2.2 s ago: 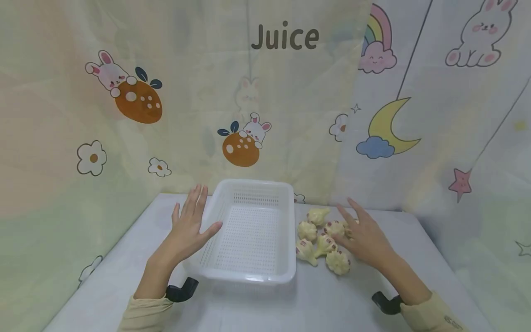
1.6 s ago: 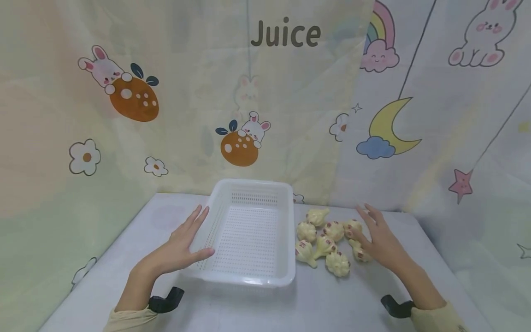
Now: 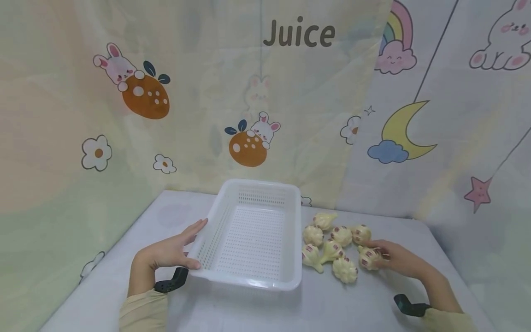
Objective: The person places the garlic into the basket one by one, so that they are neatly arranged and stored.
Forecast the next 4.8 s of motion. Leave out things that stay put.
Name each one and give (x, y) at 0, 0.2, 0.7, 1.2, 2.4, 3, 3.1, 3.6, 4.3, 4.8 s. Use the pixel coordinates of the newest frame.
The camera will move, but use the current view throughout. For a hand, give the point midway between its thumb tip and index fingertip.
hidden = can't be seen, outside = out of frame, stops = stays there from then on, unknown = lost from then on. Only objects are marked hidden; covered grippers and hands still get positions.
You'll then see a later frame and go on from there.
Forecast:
garlic bulb with purple marks: (370, 258) (371, 259) (371, 259) (371, 259) (373, 254) (371, 246) (370, 245) (368, 244) stops
left hand: (203, 243) (201, 244) (202, 244) (203, 244) (204, 243) (204, 243) (203, 243) (204, 239) (204, 230) (205, 230)
right hand: (370, 257) (372, 260) (373, 260) (374, 259) (375, 257) (375, 249) (374, 248) (371, 246) stops

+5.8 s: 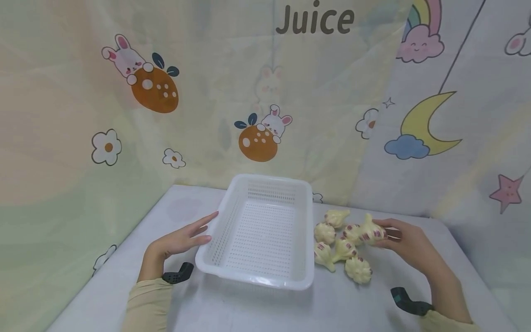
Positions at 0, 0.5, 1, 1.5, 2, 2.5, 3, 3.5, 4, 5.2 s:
garlic bulb with purple marks: (372, 232) (349, 228) (339, 224) (317, 209) (296, 198) (280, 185) (262, 189) (254, 199) (252, 205) (247, 207)
right hand: (377, 235) (358, 230) (347, 227) (323, 211) (301, 198) (284, 185) (267, 189) (260, 201) (257, 206) (252, 206)

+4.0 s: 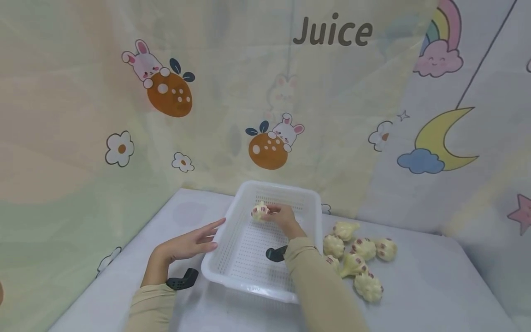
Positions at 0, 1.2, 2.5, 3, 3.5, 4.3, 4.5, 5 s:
right hand: (265, 214) (260, 214) (263, 205) (268, 192) (290, 186) (378, 208) (388, 216) (399, 229)

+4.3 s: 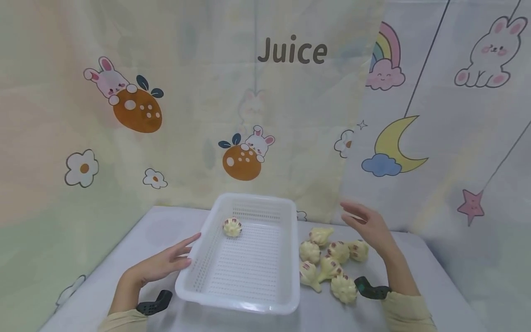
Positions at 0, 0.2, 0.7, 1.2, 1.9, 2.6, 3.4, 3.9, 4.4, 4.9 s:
right hand: (344, 210) (355, 217) (367, 229) (368, 240) (364, 245) (365, 246) (365, 249) (365, 248) stops

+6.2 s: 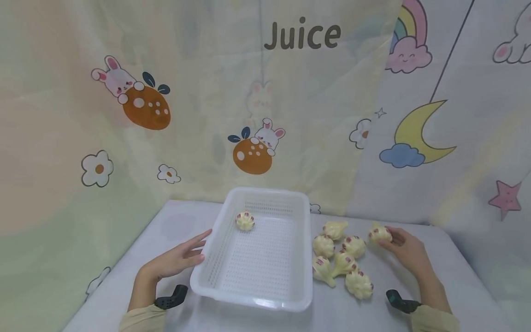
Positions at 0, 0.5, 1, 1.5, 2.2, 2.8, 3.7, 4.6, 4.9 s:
garlic bulb with purple marks: (379, 235) (374, 234) (370, 234) (371, 235) (372, 232) (373, 228) (374, 223) (365, 219) (358, 219)
right hand: (385, 237) (380, 234) (376, 234) (376, 235) (378, 231) (379, 229) (381, 224) (371, 222) (363, 222)

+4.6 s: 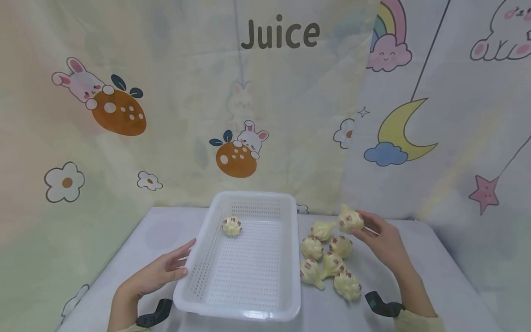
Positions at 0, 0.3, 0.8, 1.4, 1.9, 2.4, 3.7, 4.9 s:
garlic bulb with purple marks: (350, 220) (343, 221) (316, 222) (288, 216) (270, 203) (257, 205) (255, 224) (251, 227)
right hand: (356, 223) (348, 223) (322, 223) (291, 215) (273, 202) (259, 204) (259, 224) (255, 227)

